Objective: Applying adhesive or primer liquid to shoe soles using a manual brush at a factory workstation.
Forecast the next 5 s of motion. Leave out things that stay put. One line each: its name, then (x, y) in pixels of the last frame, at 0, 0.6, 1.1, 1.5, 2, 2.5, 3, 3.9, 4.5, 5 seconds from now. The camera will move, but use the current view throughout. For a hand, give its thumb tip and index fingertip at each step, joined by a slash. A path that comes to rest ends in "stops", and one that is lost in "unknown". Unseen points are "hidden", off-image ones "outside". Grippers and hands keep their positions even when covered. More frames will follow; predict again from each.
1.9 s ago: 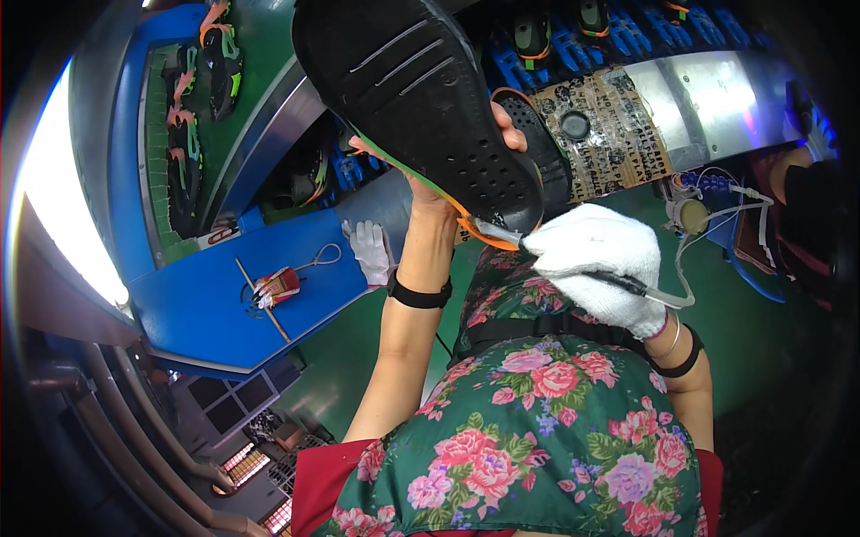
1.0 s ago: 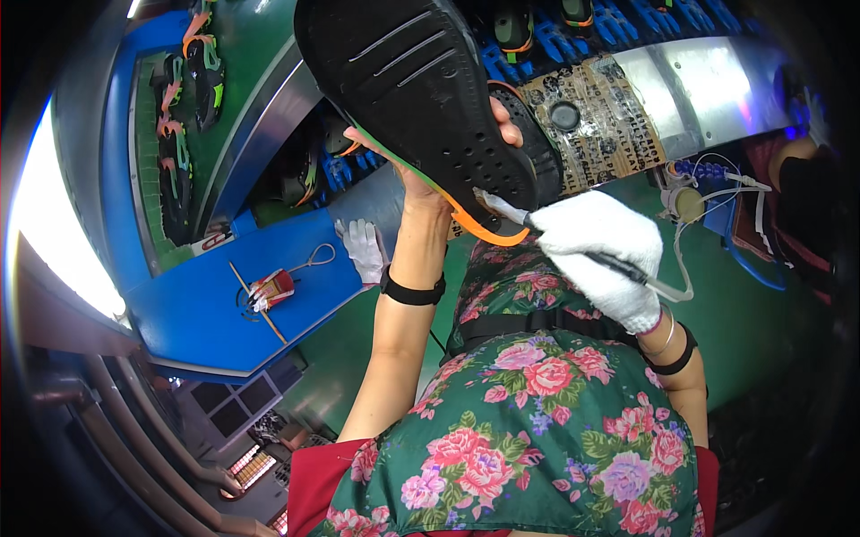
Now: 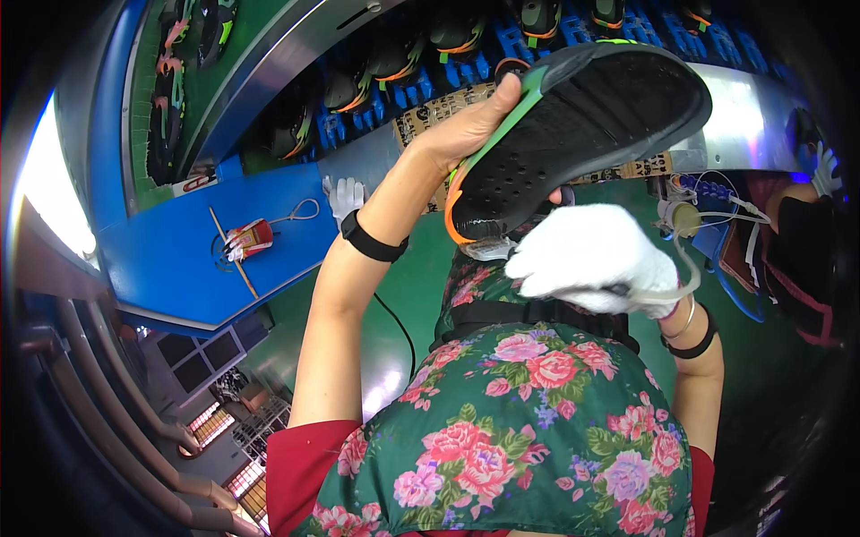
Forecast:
glue brush with feed tube: (551, 268) (619, 172) (602, 188) (598, 146) (574, 142) (574, 135) (552, 185) (550, 227) (539, 239) (540, 285)
black shoe sole with orange and green trim: (564, 128) (533, 134) (513, 118) (526, 120) (543, 120) (524, 103) (496, 68) (479, 58) (506, 73) (558, 100)
left hand: (493, 68)/(562, 106) (500, 123)/(544, 123) (423, 136)/(490, 117) (447, 123)/(559, 105) (483, 143)/(564, 129) (463, 113)/(561, 107) (434, 85)/(557, 60) (410, 66)/(553, 37) (397, 78)/(543, 51) (472, 85)/(539, 93)
right hand: (545, 286)/(530, 280) (601, 183)/(600, 173) (580, 210)/(564, 192) (590, 178)/(571, 152) (572, 178)/(543, 135) (561, 165)/(541, 139) (545, 197)/(537, 180) (541, 251)/(529, 241) (532, 265)/(517, 256) (534, 300)/(514, 297)

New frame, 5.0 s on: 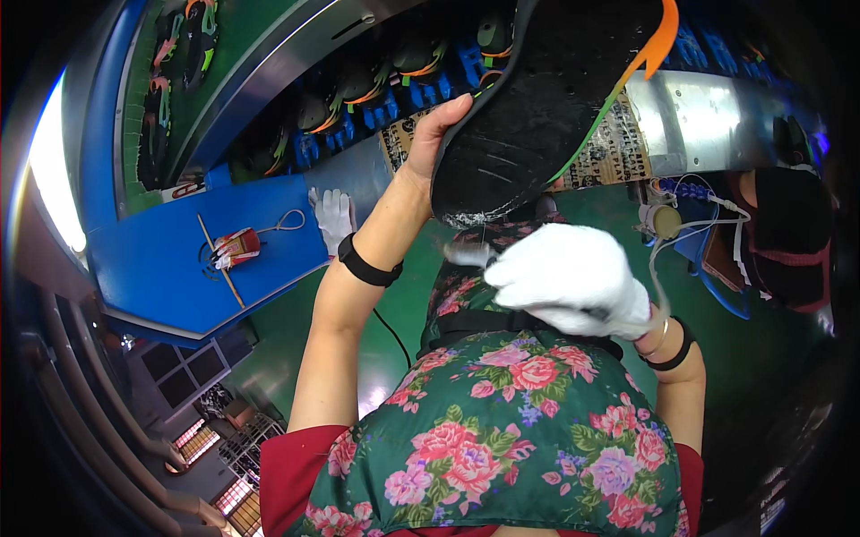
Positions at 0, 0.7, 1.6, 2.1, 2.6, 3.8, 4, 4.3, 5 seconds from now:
glue brush with feed tube: (531, 279) (608, 83) (553, 159) (575, 167) (636, 148) (525, 127) (519, 162) (504, 176) (526, 186)
black shoe sole with orange and green trim: (544, 107) (536, 127) hidden hidden hidden hidden hidden hidden hidden
black shoe sole with orange and green trim: hidden hidden hidden hidden (347, 131) (514, 164) (509, 160) (507, 146) (493, 131)
left hand: (463, 93)/(525, 101) (473, 114)/(548, 122) (216, 39)/(252, 1) outside (218, 123)/(231, 99) (435, 152)/(530, 126) (436, 152)/(520, 128) (445, 152)/(527, 137) (435, 140)/(526, 131)
right hand: (525, 295)/(507, 291) (591, 102)/(581, 84) (547, 169)/(543, 151) (561, 169)/(561, 151) (632, 163)/(634, 136) (525, 171)/(499, 128) (521, 195)/(496, 151) (527, 198)/(505, 155) (524, 206)/(509, 184)

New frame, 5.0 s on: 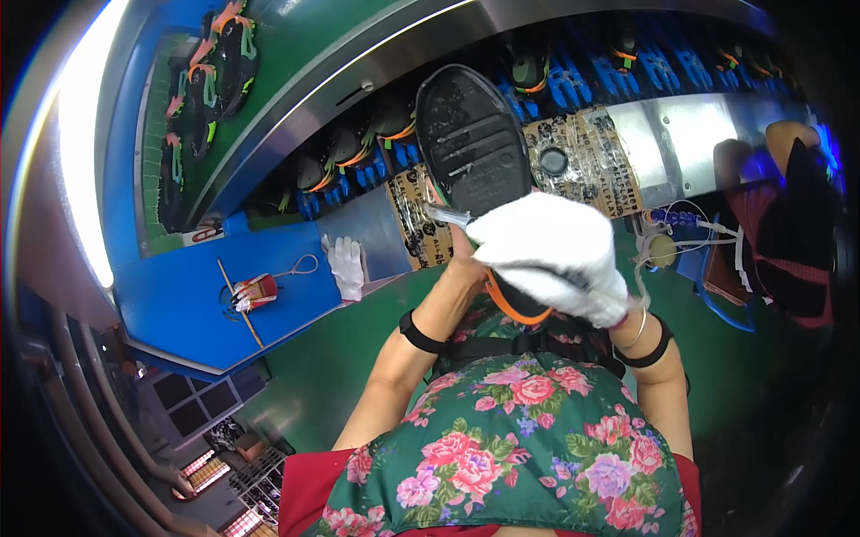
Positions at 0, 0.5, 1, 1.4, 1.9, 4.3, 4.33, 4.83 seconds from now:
glue brush with feed tube: (504, 246) (515, 238) (516, 268) (533, 260) (537, 264) (536, 256) (544, 242) (546, 252)
black shoe sole with orange and green trim: (484, 188) (471, 180) (452, 165) (436, 158) (420, 152) (493, 189) (492, 186) (496, 212)
left hand: (432, 200)/(513, 185) (395, 181)/(504, 158) (371, 175)/(491, 147) (352, 176)/(474, 135) (341, 186)/(464, 135) (448, 141)/(517, 163) (448, 145)/(515, 161) (456, 224)/(483, 206)
right hand: (505, 262)/(488, 245) (512, 267)/(493, 248) (521, 282)/(507, 270) (524, 278)/(522, 268) (530, 278)/(531, 270) (534, 276)/(528, 265) (543, 257)/(539, 244) (534, 265)/(521, 255)

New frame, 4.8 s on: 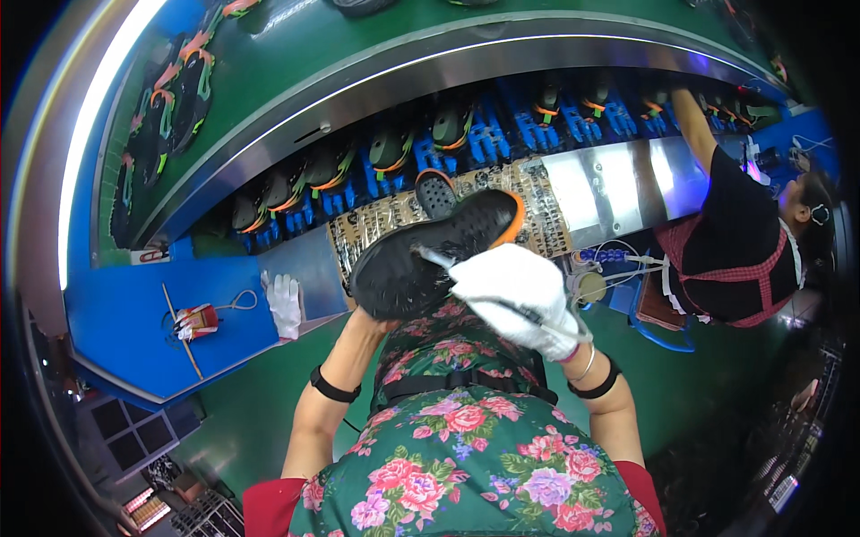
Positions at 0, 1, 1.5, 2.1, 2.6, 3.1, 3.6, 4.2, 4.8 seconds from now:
glue brush with feed tube: (484, 286) (469, 252) (460, 239) (458, 253) (463, 228) (482, 262) (465, 281) (470, 292) (462, 315)
black shoe sole with orange and green trim: (437, 252) (449, 226) (429, 201) (402, 179) (432, 176) (431, 176) (423, 168) (408, 179) (426, 191)
left hand: (398, 262)/(424, 246) (399, 250)/(465, 235) (376, 218)/(454, 205) (354, 197)/(447, 163) (385, 200)/(462, 181) (373, 193)/(475, 164) (372, 185)/(477, 159) (349, 197)/(452, 166) (341, 201)/(463, 181)
right hand: (473, 298)/(462, 288) (469, 271)/(452, 254) (460, 260)/(442, 244) (454, 271)/(444, 257) (462, 261)/(447, 240) (474, 277)/(469, 262) (462, 299)/(457, 288) (463, 309)/(453, 298) (449, 331)/(445, 324)

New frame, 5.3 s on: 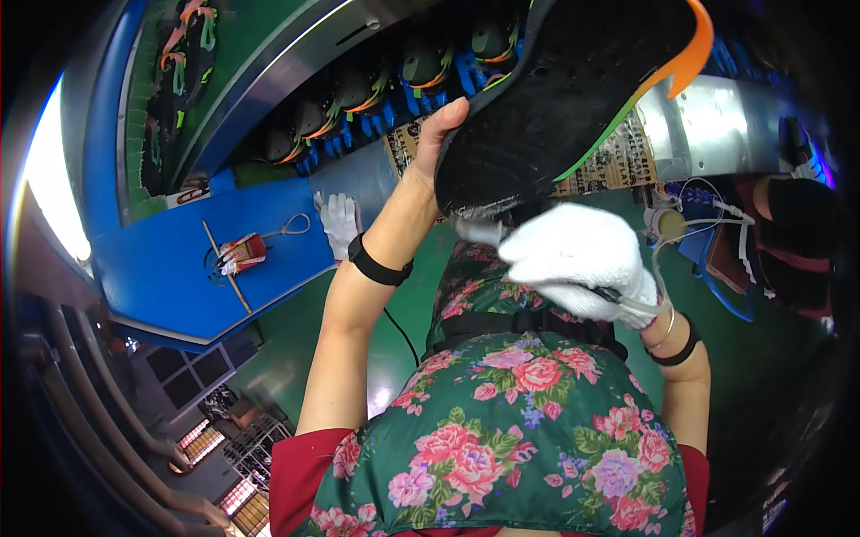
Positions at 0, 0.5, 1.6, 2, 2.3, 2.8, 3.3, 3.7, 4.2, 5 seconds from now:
glue brush with feed tube: (540, 259) (578, 157) (571, 162) (609, 171) (637, 168) (584, 177) (575, 140) (541, 183) (551, 166) (543, 225)
black shoe sole with orange and green trim: (558, 101) (521, 120) hidden hidden hidden hidden hidden hidden hidden hidden
black shoe sole with orange and green trim: hidden hidden hidden (285, 10) (394, 173) (512, 218) (505, 162) (522, 161) (504, 145) (486, 138)
left hand: (460, 98)/(525, 97) (459, 131)/(522, 128) outside (228, 70)/(213, 68) (281, 102)/(297, 81) (439, 150)/(522, 153) (409, 149)/(534, 127) (447, 164)/(543, 144) (439, 154)/(532, 137) (420, 146)/(533, 139)
right hand: (529, 280)/(522, 277) (562, 162)/(554, 154) (569, 169)/(567, 151) (604, 177)/(604, 155) (648, 179)/(651, 154) (579, 200)/(580, 172) (560, 163)/(549, 127) (543, 219)/(527, 178) (543, 209)/(529, 172) (538, 237)/(518, 220)

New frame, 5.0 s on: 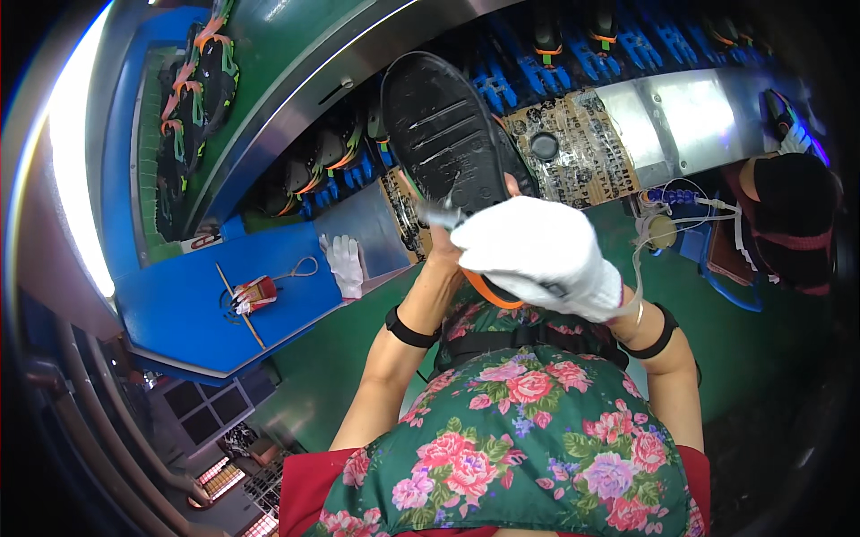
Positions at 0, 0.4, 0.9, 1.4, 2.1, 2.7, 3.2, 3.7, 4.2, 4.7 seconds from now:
glue brush with feed tube: (494, 248) (507, 256) (513, 261) (527, 252) (525, 267) (535, 254) (541, 256) (515, 285) (555, 225) (548, 241)
black shoe sole with orange and green trim: (454, 175) (437, 159) (422, 146) (408, 142) (410, 125) (429, 125) (451, 127) (508, 155) (491, 166) (489, 194)
left hand: (398, 188)/(496, 169) (370, 178)/(489, 158) (351, 174)/(471, 141) (341, 177)/(464, 131) (333, 167)/(461, 121) (340, 160)/(471, 117) (347, 136)/(491, 109) (414, 113)/(523, 130) (457, 141)/(514, 155) (442, 202)/(465, 182)
right hand: (494, 259)/(469, 246) (501, 274)/(484, 260) (510, 279)/(498, 268) (522, 268)/(521, 259) (520, 286)/(506, 274) (529, 276)/(528, 268) (534, 280)/(529, 270) (514, 301)/(500, 296) (547, 247)/(545, 234) (543, 255)/(526, 242)

